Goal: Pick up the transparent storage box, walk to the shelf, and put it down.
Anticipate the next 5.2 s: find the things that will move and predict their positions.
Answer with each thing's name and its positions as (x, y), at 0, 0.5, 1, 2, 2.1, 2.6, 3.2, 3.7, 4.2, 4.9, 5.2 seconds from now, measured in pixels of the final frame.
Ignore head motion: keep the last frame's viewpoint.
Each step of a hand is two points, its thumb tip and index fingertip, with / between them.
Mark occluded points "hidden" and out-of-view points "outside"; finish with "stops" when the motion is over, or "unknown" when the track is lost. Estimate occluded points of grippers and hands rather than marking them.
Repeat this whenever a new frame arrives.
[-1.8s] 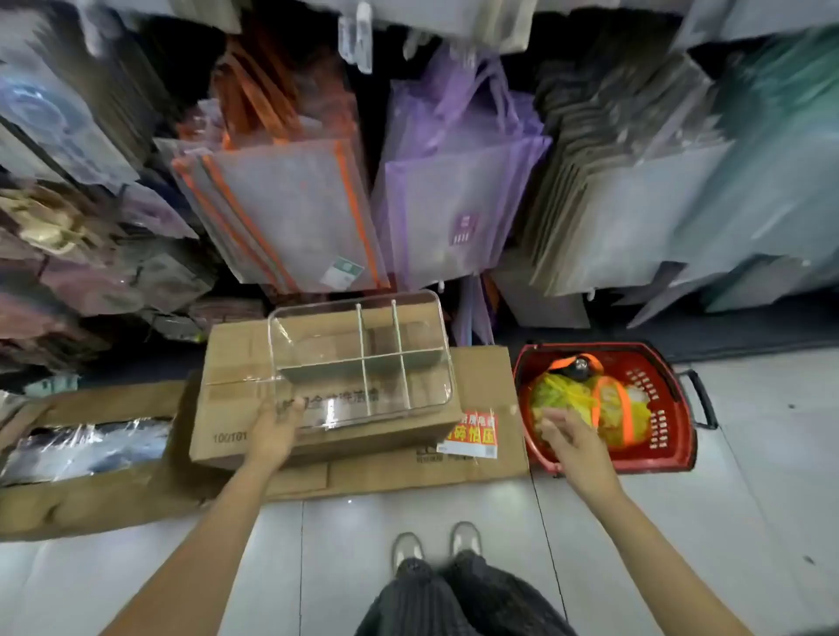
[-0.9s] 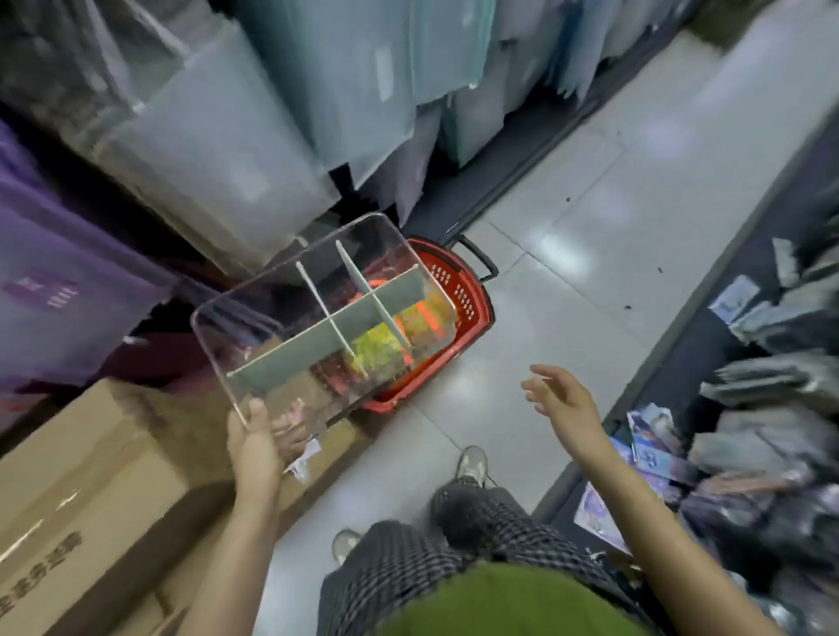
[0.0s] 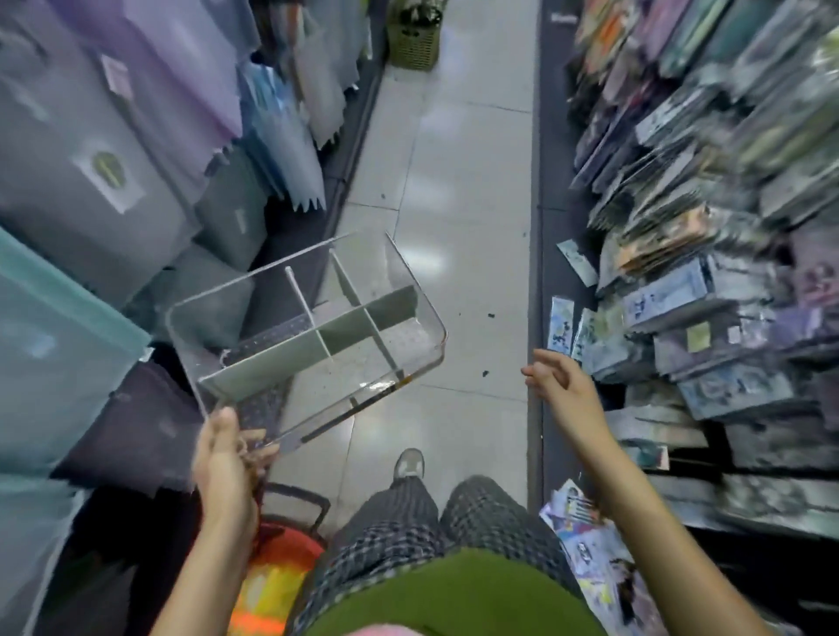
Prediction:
clear storage box with dividers: (309, 341) (384, 148) (398, 5) outside outside outside outside outside outside outside outside
left hand: (226, 412)/(237, 405) (329, 143)/(334, 150) outside outside outside outside outside outside outside outside outside
right hand: (534, 365)/(529, 354) (552, 200)/(549, 198) outside outside outside outside outside outside outside outside outside

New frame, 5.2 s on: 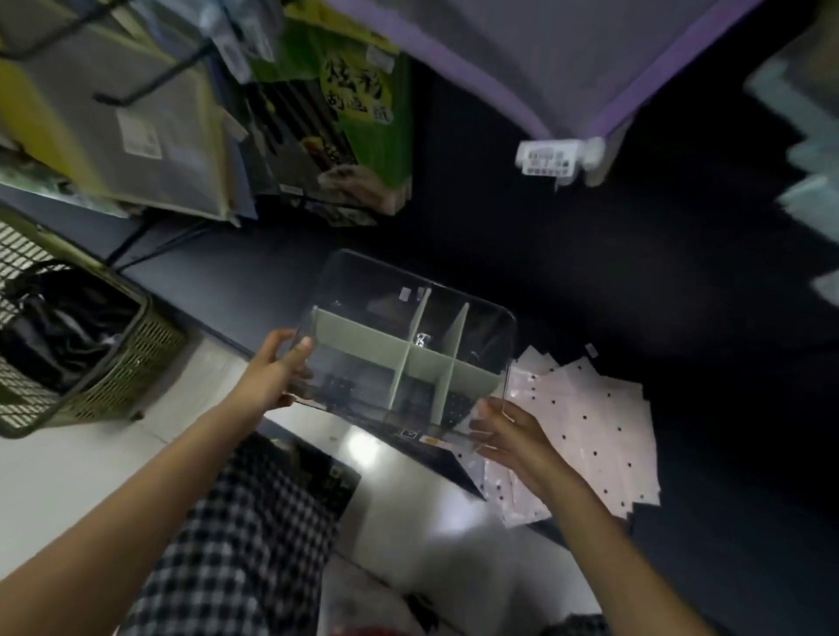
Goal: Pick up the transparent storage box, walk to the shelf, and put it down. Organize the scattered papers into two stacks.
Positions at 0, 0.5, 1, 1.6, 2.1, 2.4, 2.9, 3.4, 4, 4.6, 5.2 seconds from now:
clear storage box with dividers: (401, 351) (382, 317) (375, 320) stops
pile of pink dotted bags: (577, 435) (577, 435) (577, 435) (618, 466) (648, 485) (693, 510) stops
large pink dotted bag: hidden hidden hidden (517, 470) (525, 462) (544, 447) (535, 429) (519, 427) (479, 406) stops
large pink dotted bag: hidden hidden hidden hidden hidden hidden hidden hidden (718, 522) (714, 528) (672, 512)
left hand: (308, 336)/(304, 336) (375, 376)/(367, 354) (394, 413)/(395, 386) (434, 420)/(433, 388) (507, 486)/(518, 451) (496, 496)/(502, 452) (493, 481)/(496, 455) (514, 466)/(511, 430) (499, 454)/(498, 413) (498, 465)/(506, 435) (544, 474)/(548, 454)
right hand: (478, 404)/(474, 404) (414, 377)/(423, 369) (427, 392)/(446, 374) (558, 491)/(568, 461) (518, 470)/(522, 442) (585, 492)/(597, 464) (510, 450)/(533, 425) (584, 445)/(596, 425) (655, 499)/(667, 496) (665, 520)/(676, 519) (612, 482)/(609, 467)

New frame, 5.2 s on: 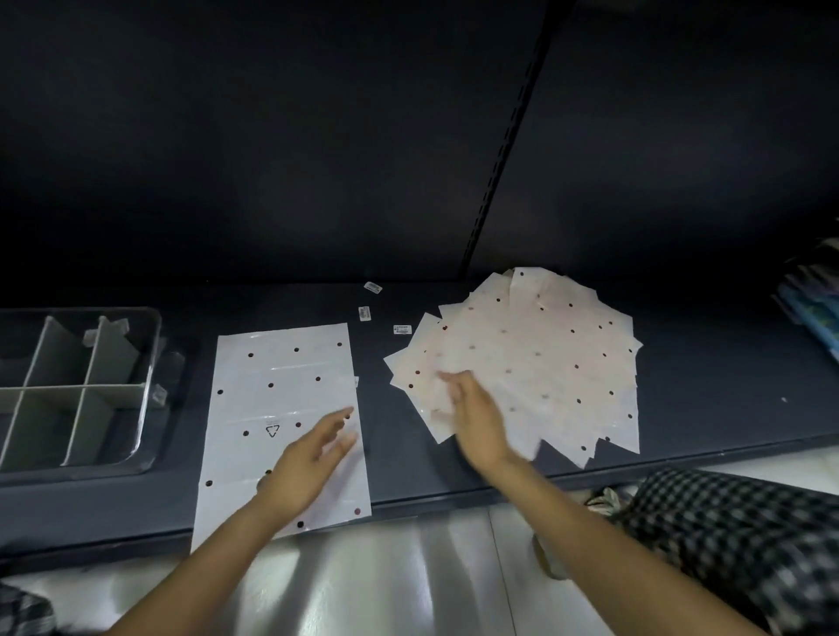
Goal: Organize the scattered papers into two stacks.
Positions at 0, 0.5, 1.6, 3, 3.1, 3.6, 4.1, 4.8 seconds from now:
large pink dotted bag: (511, 374) (346, 440) (281, 426) hidden hidden hidden hidden hidden
large pink dotted bag: hidden (557, 363) (472, 387) (283, 424) (283, 424) hidden hidden hidden
large pink dotted bag: hidden hidden hidden (495, 383) (443, 392) (297, 434) (278, 425) (275, 418)
large pink dotted bag: hidden hidden hidden hidden hidden (550, 358) (550, 361) (387, 404)
left hand: (354, 429)/(357, 406) (282, 440)/(291, 416) (322, 420)/(330, 400) (317, 445)/(319, 419) (337, 424)/(342, 416) (252, 440)/(231, 414) (274, 447)/(266, 414) (338, 408)/(351, 423)
right hand: (449, 392)/(440, 380) (423, 396)/(429, 374) (435, 404)/(419, 390) (430, 408)/(425, 401) (386, 426)/(380, 420) (444, 400)/(448, 381) (523, 401)/(527, 393) (342, 449)/(326, 438)

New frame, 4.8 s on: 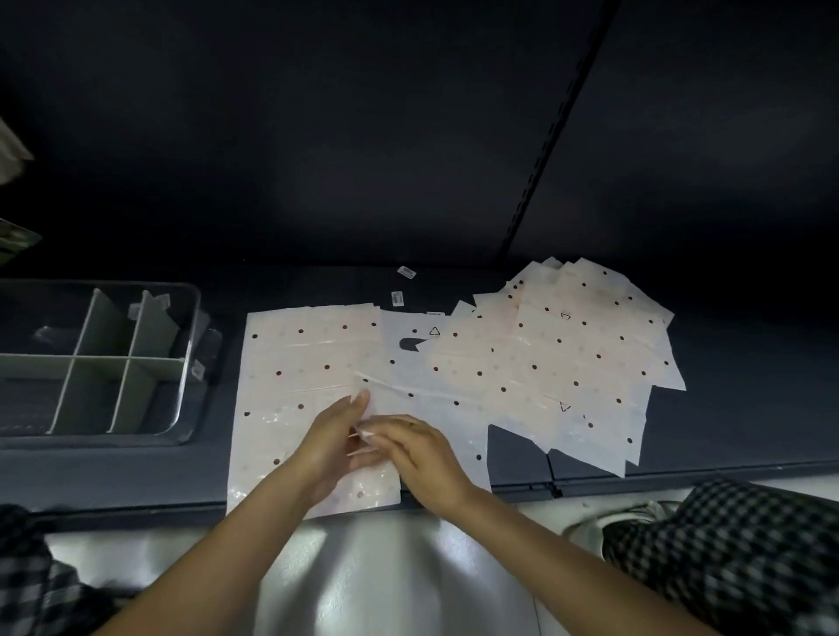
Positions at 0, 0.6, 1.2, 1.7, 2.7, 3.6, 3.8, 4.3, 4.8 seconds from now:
pile of pink dotted bags: (564, 361) (564, 361) (564, 361) (564, 361) (564, 361) (564, 361) (564, 361) (564, 361) (596, 330)
large pink dotted bag: (422, 393) (332, 466) (311, 424) (308, 421) hidden hidden hidden hidden hidden
large pink dotted bag: hidden hidden (573, 365) (573, 368) (315, 420) (312, 417) hidden hidden hidden
large pink dotted bag: hidden hidden hidden hidden (581, 369) (431, 368) (350, 404) (309, 418) (273, 417)
left hand: (370, 394)/(383, 410) (300, 370)/(314, 352) (373, 439)/(377, 404) (393, 466)/(401, 427) (259, 405)/(238, 374) (351, 382)/(345, 367) (339, 406)/(332, 377) (347, 420)/(345, 382) (516, 420)/(499, 382)
right hand: (373, 435)/(357, 423) (350, 396)/(385, 408) (416, 369)/(417, 360) (541, 396)/(544, 401) (522, 391)/(544, 361) (439, 396)/(427, 393) (390, 429)/(379, 424) (531, 373)/(558, 346) (617, 349)/(599, 361)

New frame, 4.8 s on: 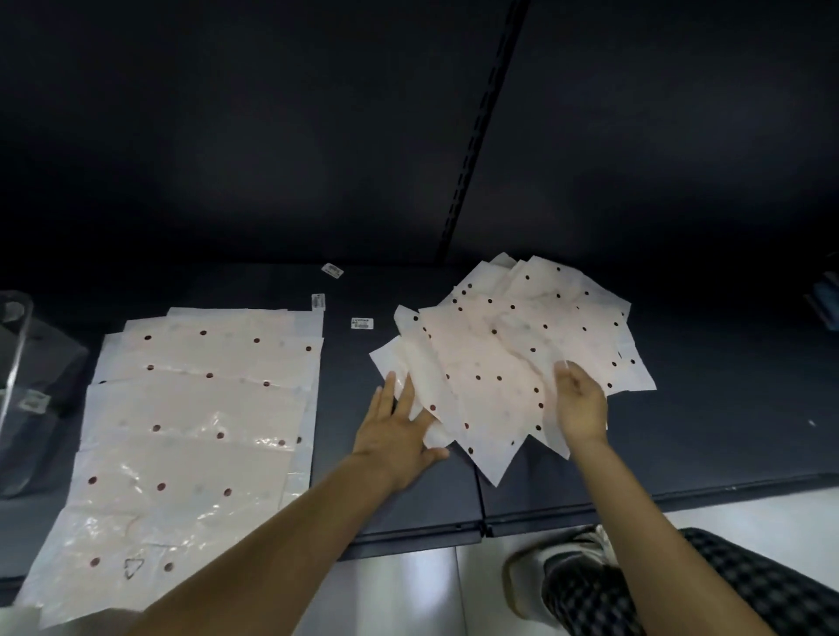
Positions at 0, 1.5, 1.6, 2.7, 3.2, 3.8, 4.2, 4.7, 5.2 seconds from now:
small pink dotted bag: (406, 380) hidden (351, 431) (351, 431) hidden hidden hidden hidden hidden
small pink dotted bag: hidden hidden (549, 367) (350, 411) (333, 444) hidden hidden hidden hidden
large pink dotted bag: hidden hidden hidden hidden hidden hidden (545, 357) (509, 384) (325, 444)
right hand: (562, 362)/(542, 375) (533, 403)/(550, 377) (542, 398)/(542, 390) (386, 422)/(375, 440) (427, 420)/(424, 408) (337, 439)/(336, 392) (526, 401)/(534, 389) (474, 384)/(469, 388) (302, 528)/(298, 489)

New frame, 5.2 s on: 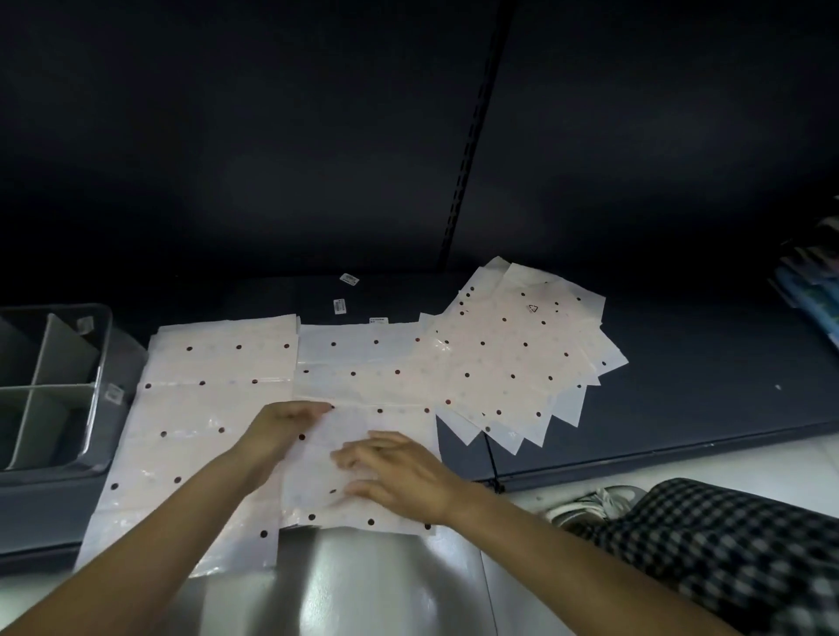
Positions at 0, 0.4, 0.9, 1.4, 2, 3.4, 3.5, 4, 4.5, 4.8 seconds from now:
large pink dotted bag: (361, 413) (248, 445) (248, 421) (209, 444) (213, 441) hidden hidden hidden hidden hidden
small pink dotted bag: hidden hidden (491, 375) (367, 429) (381, 448) (392, 445) (392, 445) (392, 445) hidden hidden
large pink dotted bag: hidden hidden hidden hidden hidden (265, 465) (236, 448) (207, 447) stops
small pink dotted bag: hidden hidden hidden hidden hidden hidden (506, 368) (481, 364) (368, 443) (373, 459)
left hand: (321, 410)/(336, 407) (190, 432)/(205, 406) (173, 413)/(178, 377) (216, 451)/(212, 425) (389, 505)/(387, 454) (199, 395)/(183, 383) (181, 387)/(166, 380) (288, 414)/(294, 382) (311, 404)/(300, 380) (357, 472)/(358, 456)
right hand: (347, 480)/(339, 454) (476, 411)/(479, 396) (483, 392)/(483, 407) (396, 425)/(427, 451) (461, 396)/(467, 379) (483, 390)/(503, 362) (489, 387)/(500, 367) (476, 359)/(477, 376) (391, 432)/(431, 463) (459, 395)/(461, 387)

